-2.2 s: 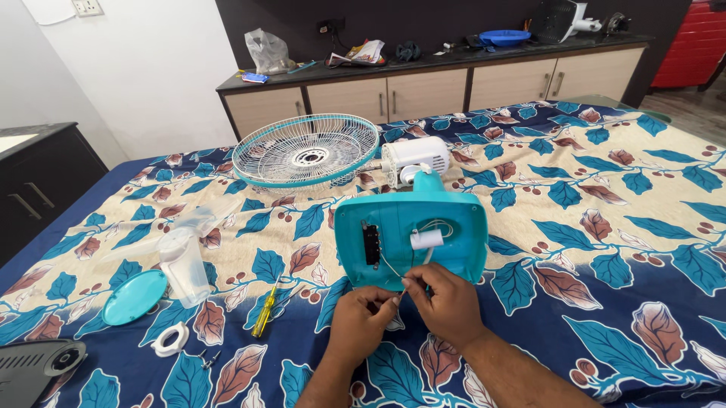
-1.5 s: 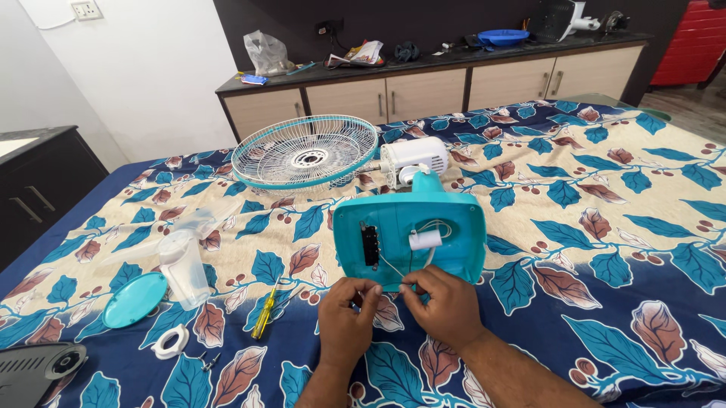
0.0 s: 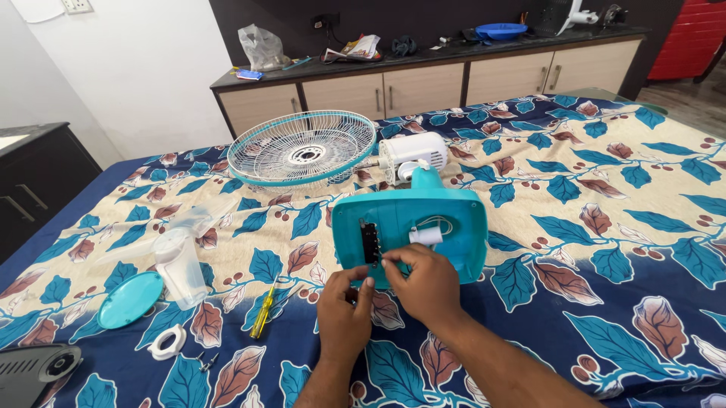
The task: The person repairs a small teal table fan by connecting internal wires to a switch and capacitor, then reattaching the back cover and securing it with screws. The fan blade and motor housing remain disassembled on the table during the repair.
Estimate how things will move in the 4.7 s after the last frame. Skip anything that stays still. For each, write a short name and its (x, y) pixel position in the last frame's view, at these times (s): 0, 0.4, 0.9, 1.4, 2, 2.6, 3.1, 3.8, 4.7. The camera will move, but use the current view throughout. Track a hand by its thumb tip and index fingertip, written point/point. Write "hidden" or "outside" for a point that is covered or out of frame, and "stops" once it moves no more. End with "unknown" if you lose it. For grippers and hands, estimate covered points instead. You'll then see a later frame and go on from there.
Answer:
left hand: (372, 280)/(366, 270) (374, 282)/(370, 278) (365, 284)/(365, 299) (376, 286)/(370, 288) (350, 276)/(358, 303) (364, 282)/(358, 253) (366, 282)/(361, 252) stops
right hand: (387, 263)/(387, 258) (383, 285)/(384, 278) (383, 294)/(383, 290) (384, 292)/(385, 288) (385, 285)/(386, 272) (383, 262)/(389, 262) (381, 261)/(387, 263) (378, 258)/(382, 243) (377, 253)/(381, 255)

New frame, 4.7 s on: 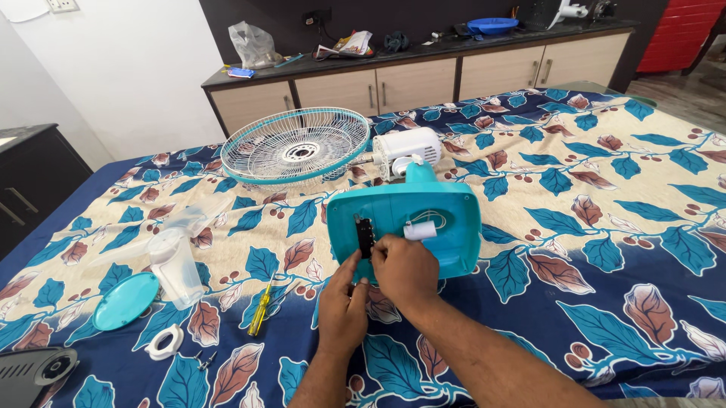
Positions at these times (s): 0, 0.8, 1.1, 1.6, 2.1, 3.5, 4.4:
long grey-white fan wire: hidden hidden (396, 274) (418, 256) (422, 251) (422, 253) hidden
left hand: (365, 283)/(357, 253) (365, 285)/(357, 254) (369, 290)/(365, 267) (383, 296)/(384, 288) (384, 290)/(381, 286) (360, 274)/(365, 293) (367, 275)/(336, 258)
right hand: (373, 249)/(377, 251) (370, 255)/(379, 242) (408, 260)/(411, 252) (392, 289)/(392, 283) (395, 288)/(394, 282) (390, 285)/(392, 278) (380, 248)/(381, 247)

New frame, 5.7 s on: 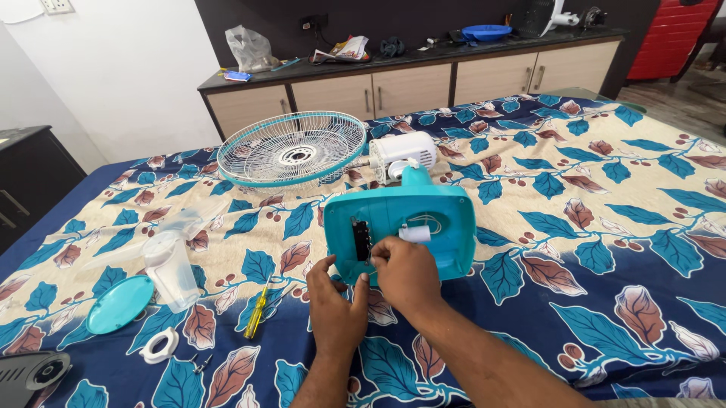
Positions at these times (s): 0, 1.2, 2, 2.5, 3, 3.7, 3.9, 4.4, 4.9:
long grey-white fan wire: hidden hidden hidden hidden hidden hidden hidden (370, 266) (395, 255)
left hand: (366, 276)/(332, 258) (365, 277)/(333, 258) (365, 276)/(334, 257) (366, 276)/(332, 258) (366, 277)/(332, 257) (366, 277)/(332, 257) (366, 278)/(332, 257) (362, 282)/(335, 260) (363, 276)/(363, 274)
right hand: (372, 257)/(373, 251) (376, 251)/(389, 242) (373, 246)/(386, 239) (371, 247)/(370, 233) (371, 242)/(372, 239) (371, 242)/(375, 243) (371, 239)/(375, 244) (388, 258)/(391, 249) (384, 284)/(384, 265)

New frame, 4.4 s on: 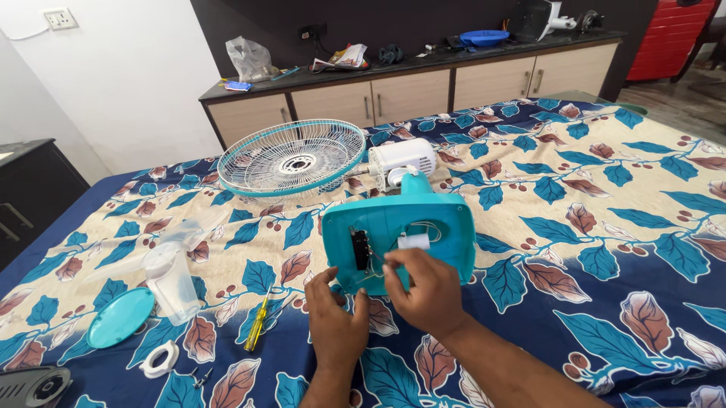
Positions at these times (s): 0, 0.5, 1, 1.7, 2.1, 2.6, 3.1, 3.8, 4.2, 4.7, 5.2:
long grey-white fan wire: (370, 275) (395, 264) (395, 266) (395, 267) (395, 266) (396, 267) (395, 266) (396, 264) stops
left hand: (362, 292)/(334, 270) (363, 286)/(363, 283) (370, 293)/(368, 304) (368, 290)/(366, 301) (381, 299)/(361, 290) (367, 289)/(365, 301) (378, 294)/(370, 296) (377, 295)/(359, 288) (370, 290)/(366, 295) (357, 283)/(360, 302) (362, 284)/(360, 286)
right hand: (388, 268)/(390, 258) (384, 294)/(384, 275) (381, 297)/(378, 288) (378, 296)/(380, 289) (380, 294)/(383, 286) (378, 298)/(379, 291) (379, 294)/(382, 287) (381, 295)/(382, 286) (379, 299)/(376, 288) (385, 286)/(387, 278) (370, 259)/(372, 256)

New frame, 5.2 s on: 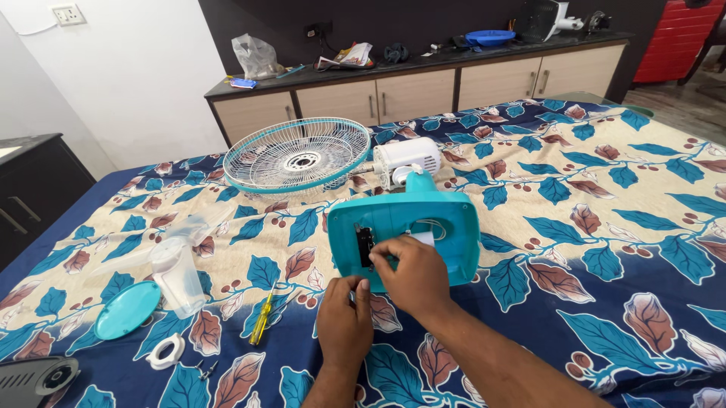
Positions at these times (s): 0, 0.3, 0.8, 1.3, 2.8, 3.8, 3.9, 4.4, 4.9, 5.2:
left hand: (365, 281)/(363, 283) (371, 284)/(369, 279) (369, 286)/(368, 286) (365, 286)/(365, 298) (373, 301)/(371, 290) (377, 298)/(367, 287) (381, 300)/(373, 292) (378, 292)/(370, 287) (383, 303)/(382, 294) (383, 298)/(379, 291)
right hand: (374, 256)/(376, 253) (375, 286)/(380, 278) (388, 278)/(400, 280) (384, 285)/(383, 297) (388, 281)/(389, 292) stops

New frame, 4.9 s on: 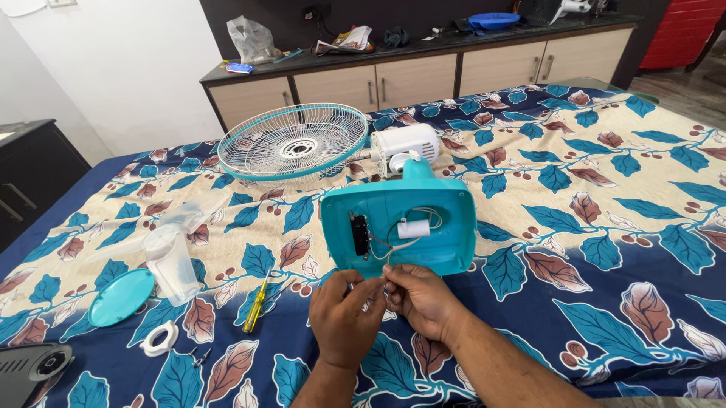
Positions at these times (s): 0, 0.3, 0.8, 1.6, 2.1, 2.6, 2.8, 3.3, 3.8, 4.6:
left hand: (379, 291)/(378, 281) (380, 285)/(375, 278) (367, 283)/(366, 285) (374, 286)/(369, 286) (348, 284)/(337, 268) (273, 303)/(263, 288) (273, 304)/(263, 294) (270, 311)/(261, 292) (255, 312)/(249, 295) (327, 319)/(321, 335)
right hand: (389, 266)/(392, 281) (388, 268)/(390, 280) (386, 272)/(385, 278) (382, 274)/(380, 283) (384, 268)/(384, 278) (408, 299)/(418, 290) (411, 306)/(421, 303) (414, 307)/(422, 304) (349, 337)/(348, 311) (339, 330)/(345, 310)

